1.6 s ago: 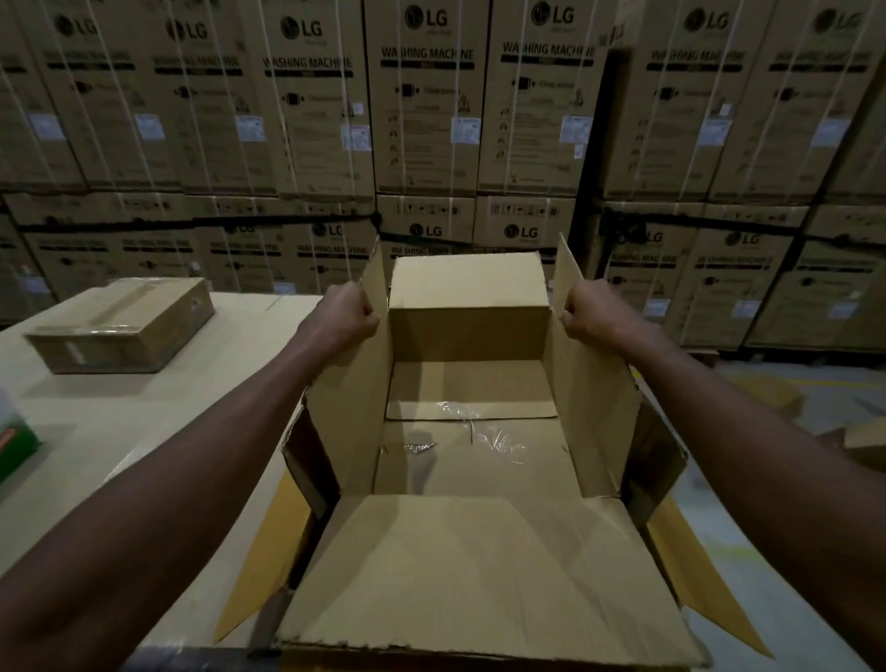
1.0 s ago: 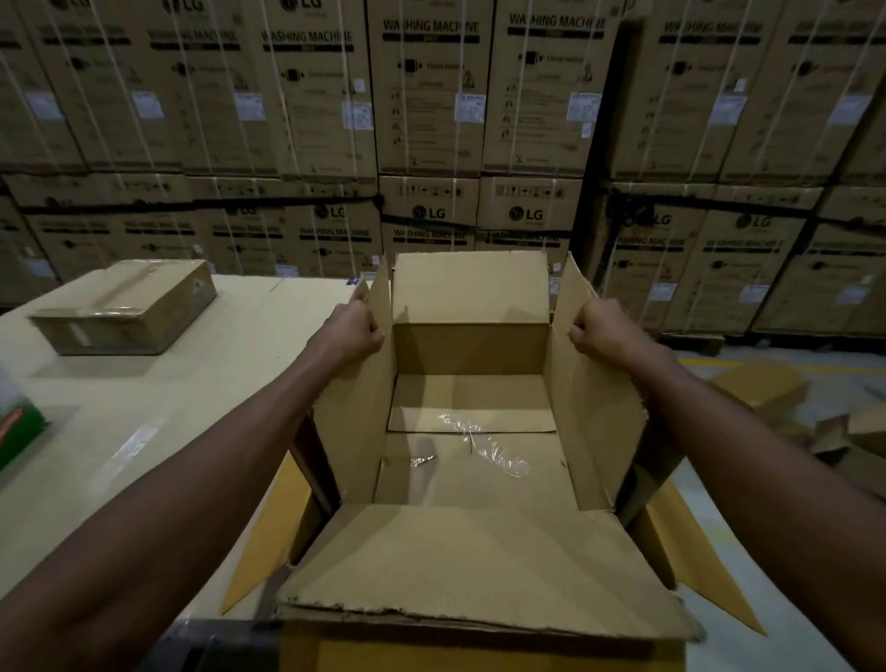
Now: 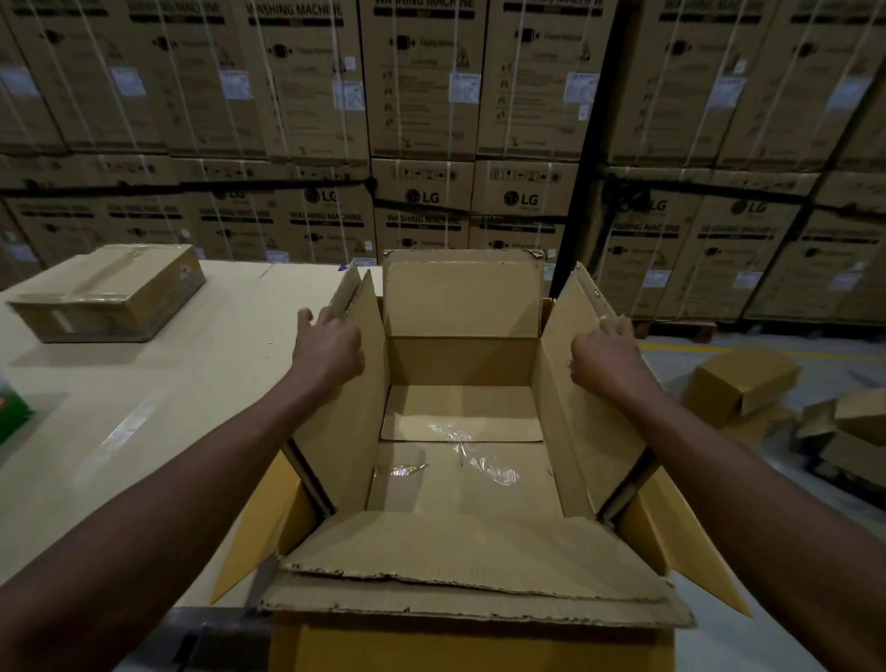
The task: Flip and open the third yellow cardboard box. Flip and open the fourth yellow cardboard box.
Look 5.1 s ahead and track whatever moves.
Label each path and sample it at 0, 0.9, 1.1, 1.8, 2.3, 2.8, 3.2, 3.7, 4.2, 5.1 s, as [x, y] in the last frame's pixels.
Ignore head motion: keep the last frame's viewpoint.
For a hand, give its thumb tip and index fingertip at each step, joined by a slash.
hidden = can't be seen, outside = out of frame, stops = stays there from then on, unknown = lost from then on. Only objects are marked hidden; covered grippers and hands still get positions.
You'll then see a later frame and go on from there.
medium tan cardboard box: [462, 441] [463, 445] [464, 448] [168, 387] stops
small taped tan cardboard box: [111, 294] [111, 294] [111, 294] [111, 294] [111, 294] [111, 294] [111, 294] [111, 294] [111, 294] [134, 314]
left hand: [354, 349]/[349, 358] [339, 369]/[333, 377] [345, 366]/[341, 377] [374, 386]/[373, 392] [145, 505]/[172, 514] outside outside [19, 500]/[28, 492] [53, 443]/[52, 435] [74, 425]/[77, 423]
right hand: [579, 360]/[585, 361] [585, 385]/[591, 384] [581, 381]/[588, 381] [555, 391]/[553, 375] [323, 460]/[319, 446] outside [21, 526]/[28, 521] [81, 420]/[94, 417] [91, 330]/[111, 309] [135, 338]/[136, 309]

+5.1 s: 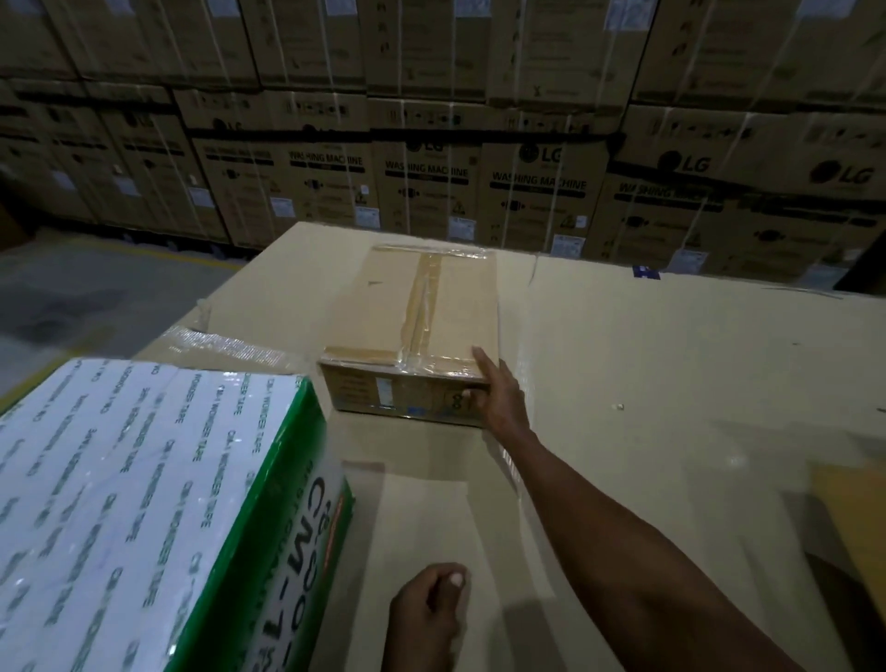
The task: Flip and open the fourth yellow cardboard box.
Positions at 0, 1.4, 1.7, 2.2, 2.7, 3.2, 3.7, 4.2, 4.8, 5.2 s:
small taped tan cardboard box: [413, 330] outside outside outside [699, 623] [673, 655] [662, 614] outside outside outside
left hand: [460, 577]/[472, 582] outside outside outside outside outside outside outside outside outside
right hand: [473, 397]/[474, 351] outside outside outside outside outside outside outside outside outside

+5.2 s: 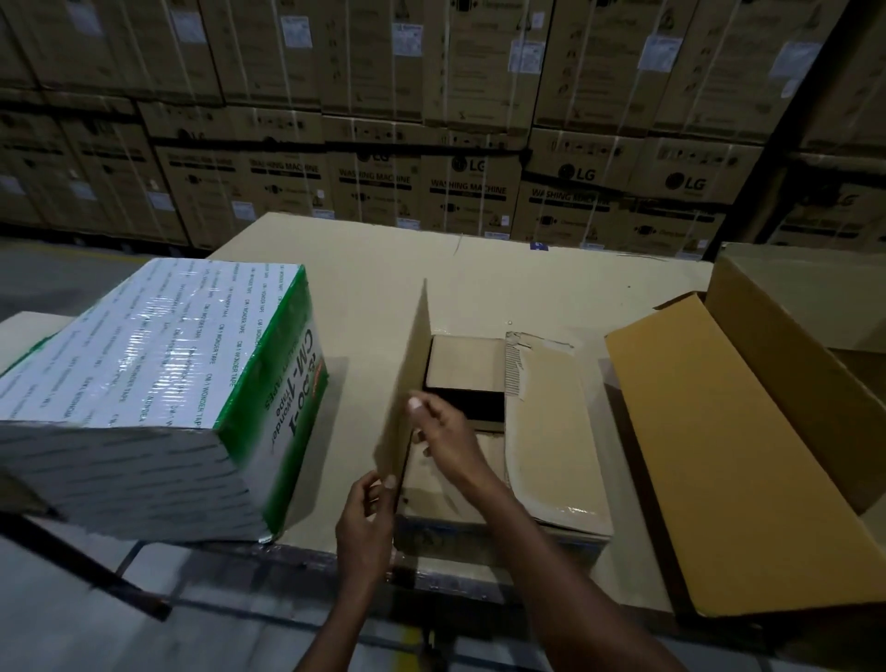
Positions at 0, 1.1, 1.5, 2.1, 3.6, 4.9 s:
small taped tan cardboard box: [485, 436] [481, 435] [505, 436] [500, 439] [502, 464] [494, 419]
left hand: [390, 476]/[387, 473] [453, 452]/[451, 435] [474, 457]/[468, 434] [468, 439]/[464, 429] [493, 473]/[481, 491] [456, 345]/[458, 308]
right hand: [414, 403]/[407, 395] [505, 422]/[529, 391] [595, 453]/[620, 433] [541, 449]/[547, 433] [521, 473]/[533, 493] [517, 353]/[525, 316]

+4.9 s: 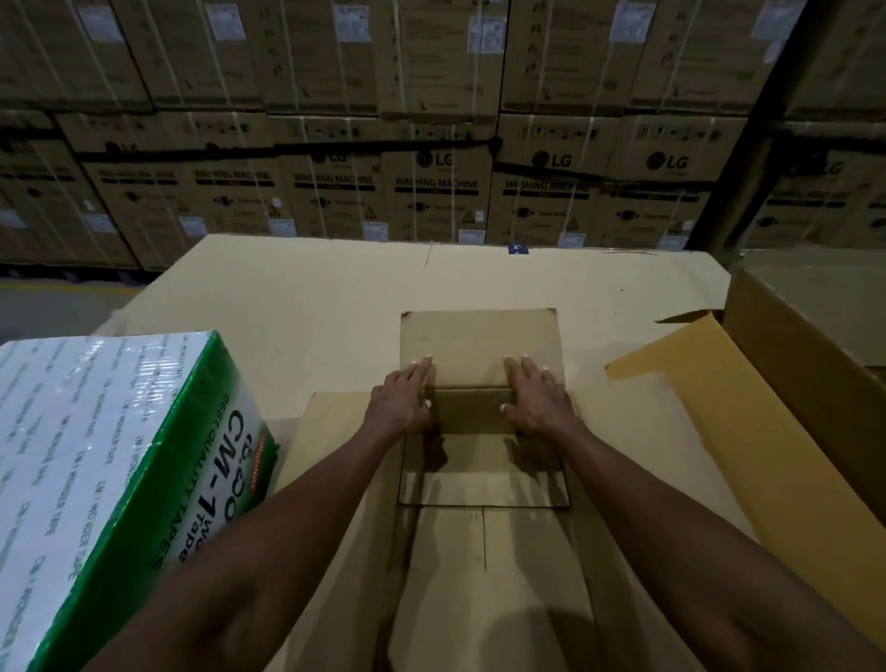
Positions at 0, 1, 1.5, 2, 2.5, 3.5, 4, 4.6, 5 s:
small taped tan cardboard box: [482, 499] [488, 563] [501, 627] outside outside [491, 590] [505, 629] outside outside
left hand: [428, 406]/[427, 357] [402, 527]/[393, 493] outside/[341, 634] outside/[313, 652] [340, 614]/[338, 578] [370, 495]/[351, 530] [353, 502]/[343, 531] [266, 514]/[250, 568] unknown
right hand: [504, 409]/[509, 360] [559, 537]/[558, 500] outside/[662, 658] outside/[718, 658] [689, 609]/[668, 560] [600, 485]/[625, 507] [655, 489]/[666, 503] [869, 500]/[866, 496] unknown

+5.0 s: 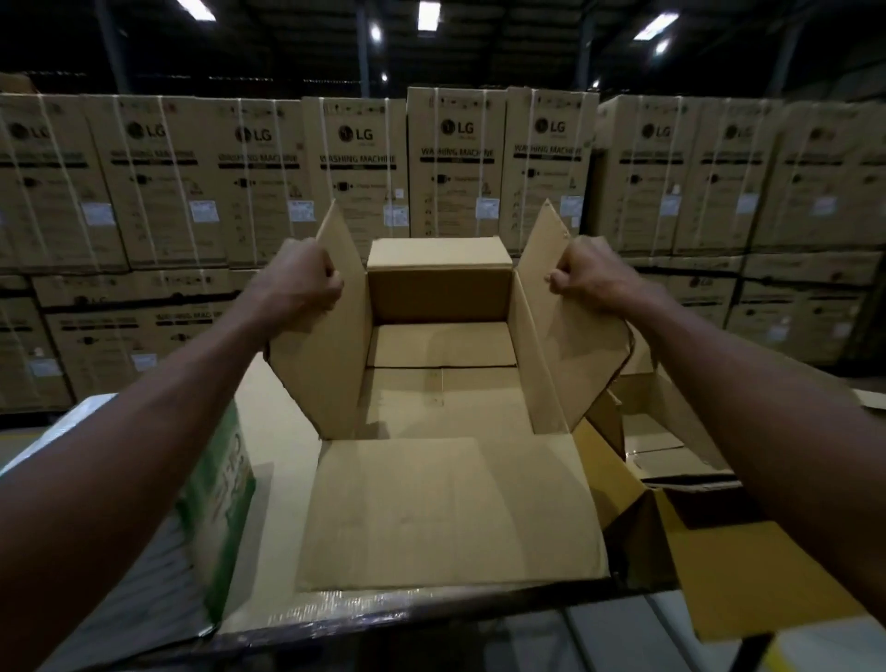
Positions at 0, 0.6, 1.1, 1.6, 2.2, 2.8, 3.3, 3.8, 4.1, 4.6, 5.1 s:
small taped tan cardboard box: [446, 381] [537, 312] [615, 298] [639, 312] [619, 358] [605, 405] [598, 428] [596, 458] stops
left hand: [341, 278]/[337, 289] [543, 178]/[530, 188] [655, 168]/[639, 173] [711, 210]/[695, 211] [702, 263]/[697, 268] [649, 319]/[646, 324] [630, 341]/[626, 344] [622, 379]/[626, 388] [618, 389]/[627, 399] [612, 390]/[610, 400] [613, 401]/[617, 409]
right hand: [543, 273]/[550, 273] [758, 192]/[759, 192] [865, 179]/[862, 176] [876, 205]/[877, 205] [811, 258]/[816, 259] [752, 310]/[754, 309] [729, 328]/[735, 332] [719, 367]/[729, 373] [715, 375]/[725, 379] [725, 378]/[725, 375] [737, 396]/[742, 397]

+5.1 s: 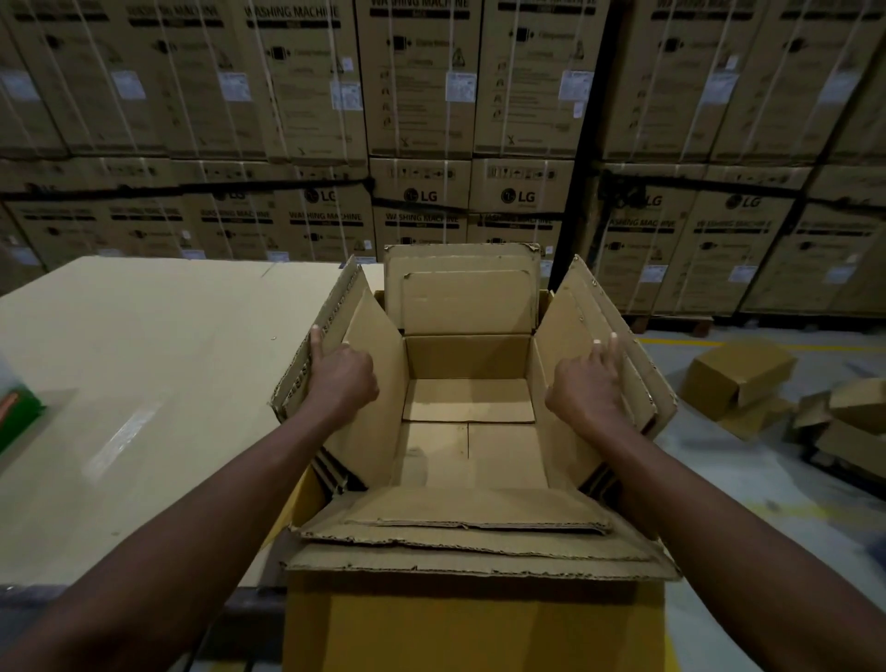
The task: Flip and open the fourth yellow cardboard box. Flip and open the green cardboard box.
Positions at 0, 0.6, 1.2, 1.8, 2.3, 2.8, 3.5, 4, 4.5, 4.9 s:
small taped tan cardboard box: [468, 423] [467, 417] [460, 386] [460, 386] hidden hidden hidden hidden hidden hidden
green and white cardboard box: [15, 409] [15, 409] [15, 409] [15, 409] [15, 409] [15, 409] outside outside outside [27, 426]
left hand: [369, 378]/[365, 390] [395, 375]/[388, 392] [265, 483]/[289, 486] outside outside outside outside outside outside outside
right hand: [553, 388]/[567, 390] [552, 379]/[569, 378] [438, 425]/[429, 414] outside outside outside outside outside outside outside

